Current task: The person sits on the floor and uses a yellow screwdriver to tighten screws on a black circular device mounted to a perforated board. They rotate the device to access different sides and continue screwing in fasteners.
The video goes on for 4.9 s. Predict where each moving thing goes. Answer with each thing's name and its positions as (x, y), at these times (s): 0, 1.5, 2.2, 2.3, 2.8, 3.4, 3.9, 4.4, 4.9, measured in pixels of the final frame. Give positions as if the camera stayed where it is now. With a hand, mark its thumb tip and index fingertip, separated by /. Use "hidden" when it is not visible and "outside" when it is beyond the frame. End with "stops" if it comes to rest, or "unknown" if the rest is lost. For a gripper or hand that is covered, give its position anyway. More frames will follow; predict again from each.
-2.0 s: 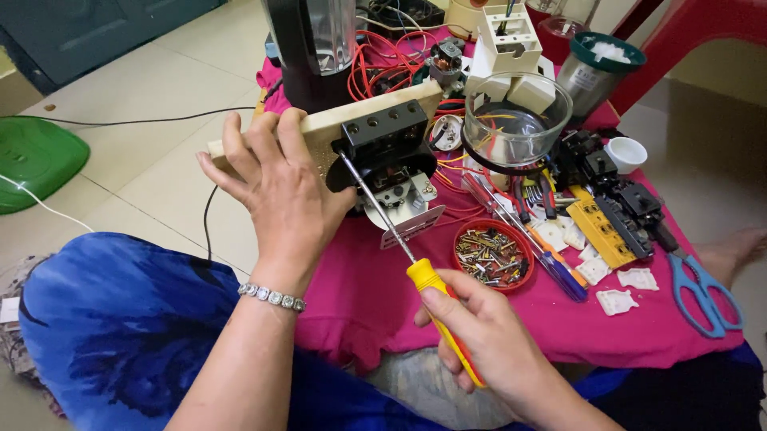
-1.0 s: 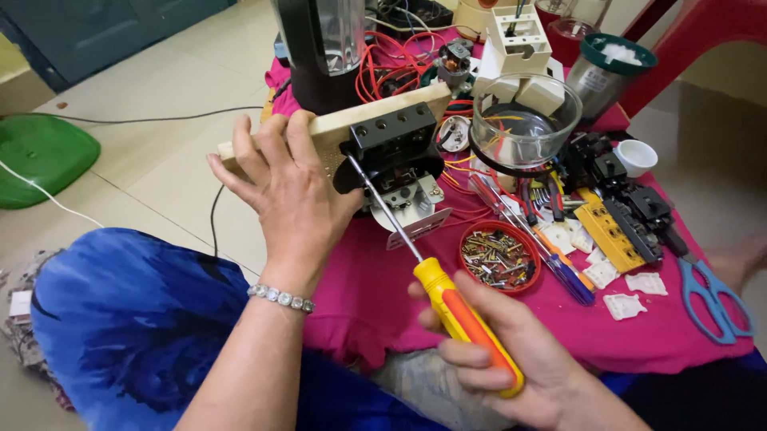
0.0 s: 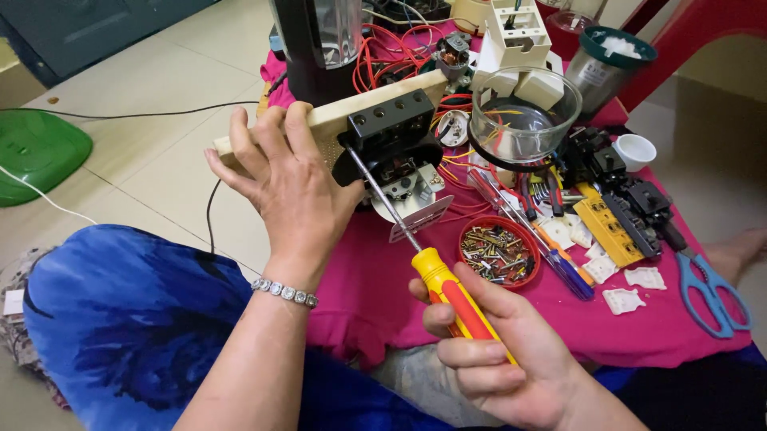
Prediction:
yellow and red screwdriver: (435, 272) (439, 273) (441, 274) (437, 280) (437, 279) (454, 274) (567, 264) (586, 236) (557, 234)
left hand: (352, 178)/(302, 110) (354, 182)/(307, 115) (359, 179)/(303, 111) (361, 181)/(303, 114) (363, 180)/(307, 114) (360, 181)/(309, 113) (358, 185)/(311, 105) (362, 189)/(325, 98) (361, 186)/(324, 108)
right hand: (469, 267)/(416, 284) (463, 270)/(417, 291) (458, 280)/(422, 302) (425, 316)/(420, 276) (436, 303)/(423, 292) (471, 270)/(422, 293) (585, 260)/(541, 264) (577, 261)/(593, 228) (566, 245)/(580, 227)

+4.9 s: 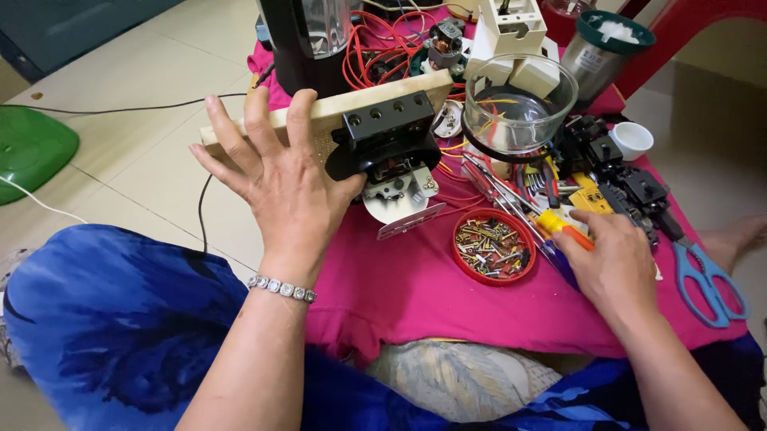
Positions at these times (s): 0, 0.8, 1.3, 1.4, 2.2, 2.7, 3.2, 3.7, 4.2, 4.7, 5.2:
black round meter on perforated board: (370, 147) (358, 146) (353, 114) (362, 120) (351, 132) (364, 165) (357, 190) (355, 194) (348, 192) stops
left hand: (352, 179)/(310, 97) (339, 179)/(291, 101) (340, 133)/(240, 91) (345, 137)/(256, 107) (302, 146)/(312, 158) (344, 174)/(348, 190) (329, 196)/(326, 199) (326, 201)/(317, 209) (319, 192)/(311, 212) (324, 179)/(314, 198) (327, 180)/(315, 201)
right hand: (562, 235)/(576, 216) (415, 234)/(425, 204) (435, 208)/(421, 169) (447, 204)/(429, 162) (444, 161)/(444, 141) (465, 171)/(462, 155) (438, 191)/(433, 187) (435, 192)/(433, 188) (434, 193)/(440, 193) (381, 245)/(388, 226) (383, 246)/(387, 231)

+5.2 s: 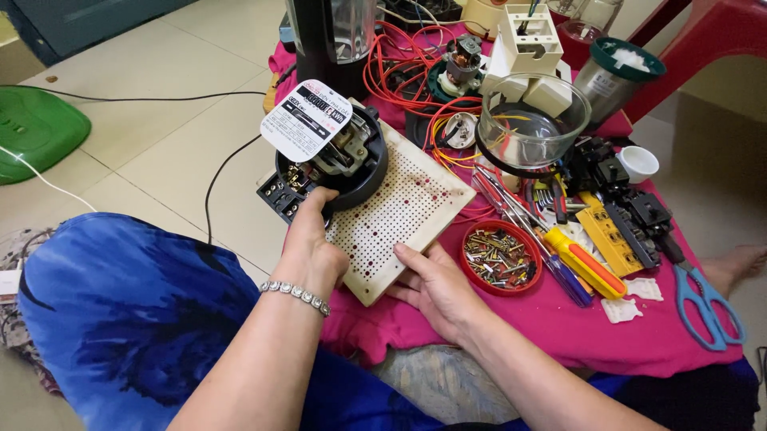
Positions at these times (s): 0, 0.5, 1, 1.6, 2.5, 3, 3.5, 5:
yellow and red screwdriver: (562, 243) (562, 243) (562, 243) (562, 243) (562, 243) (562, 243) (562, 243) (585, 257)
red dish of screws: (501, 257) (501, 257) (501, 257) (501, 257) (501, 261) (563, 230) (607, 212) (606, 212)
left hand: (344, 179)/(329, 199) (356, 174)/(332, 197) (342, 183)/(333, 208) (333, 197)/(327, 213) (335, 199)/(329, 217) (330, 199)/(337, 204) stops
right hand: (395, 247)/(398, 233) (391, 248)/(395, 238) (406, 244)/(406, 244) (517, 250)/(526, 265) (534, 273)/(532, 278) (607, 244)/(599, 252) (648, 227)/(639, 240) (596, 276)/(602, 253)

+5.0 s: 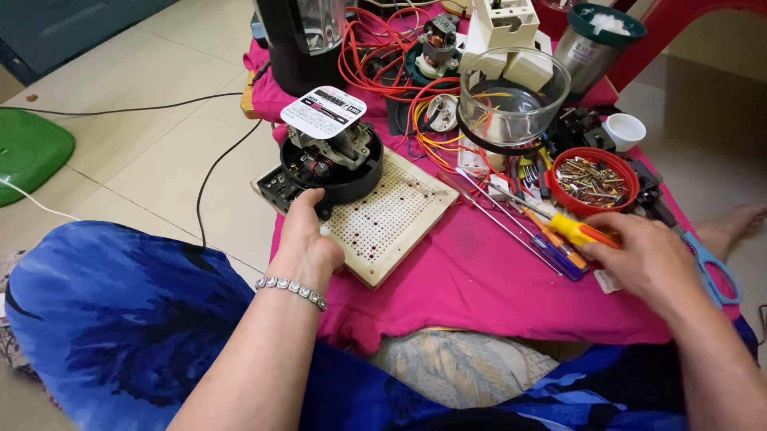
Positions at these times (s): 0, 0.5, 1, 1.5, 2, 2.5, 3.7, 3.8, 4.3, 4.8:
yellow and red screwdriver: (569, 229) (683, 232) (668, 226) stops
pair of blue and red screwdrivers: (545, 247) (545, 247) (545, 247) (545, 247) (540, 245) (541, 250) (512, 223) (491, 237) (528, 202) (569, 207)
right hand: (586, 248)/(592, 224) (688, 257)/(709, 245) (671, 245)/(690, 232) (669, 212)/(681, 208) (536, 258)/(550, 242) (530, 257)/(545, 249) (486, 228)/(485, 233) (471, 234)/(477, 242) (502, 197)/(503, 177) (541, 200)/(546, 196)

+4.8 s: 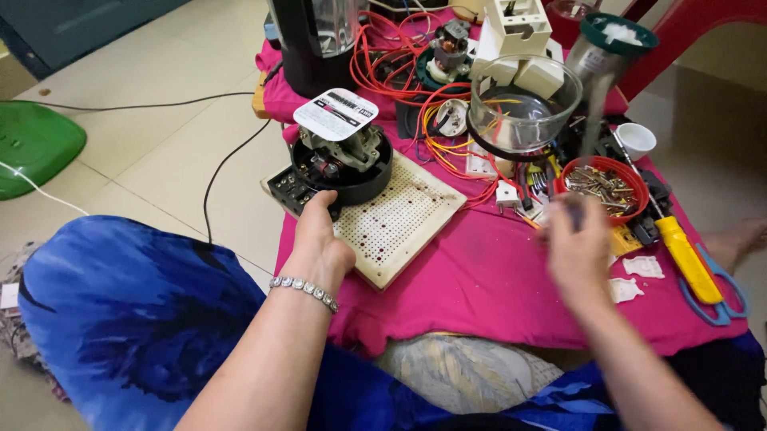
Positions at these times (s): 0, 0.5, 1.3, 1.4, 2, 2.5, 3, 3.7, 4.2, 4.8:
red dish of screws: (603, 189) (603, 189) (603, 189) (603, 189) (603, 189) (603, 189) (603, 189) (598, 190) (607, 214) (520, 262)
pair of blue and red screwdrivers: (575, 213) (665, 244) (655, 245) (656, 246) (660, 269) (659, 272) (664, 281) (659, 287) stops
right hand: (547, 206)/(552, 202) (643, 247)/(672, 227) (640, 236)/(666, 226) (648, 240)/(665, 218) (638, 250)/(670, 233) (652, 259)/(667, 231) (659, 260)/(673, 241) (633, 205)/(645, 214) (653, 235)/(659, 224) (562, 264)/(562, 255)

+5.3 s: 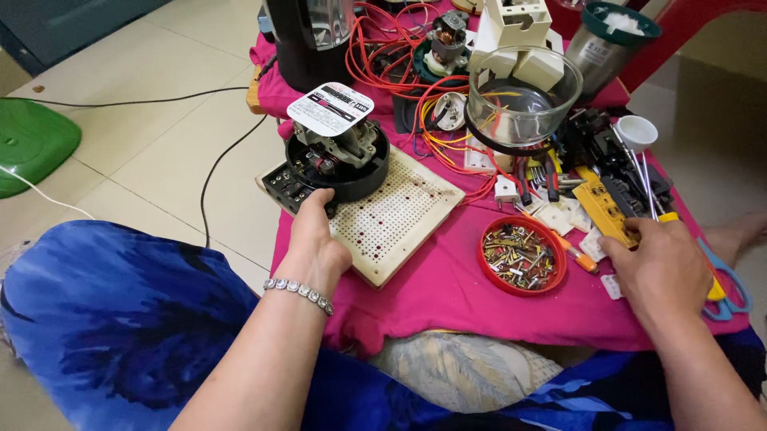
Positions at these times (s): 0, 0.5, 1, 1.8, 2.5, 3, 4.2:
pair of blue and red screwdrivers: (653, 212) (653, 212) (653, 212) (653, 212) (653, 212) (653, 212) (615, 228)
yellow terminal block: (604, 213) (606, 213) (601, 208) (714, 209) (672, 175) stops
right hand: (607, 239)/(634, 228) (613, 237)/(635, 225) (605, 230)/(632, 222) (719, 230)/(731, 229) (688, 190)/(699, 187) (685, 194)/(709, 185) (602, 233)/(626, 225)

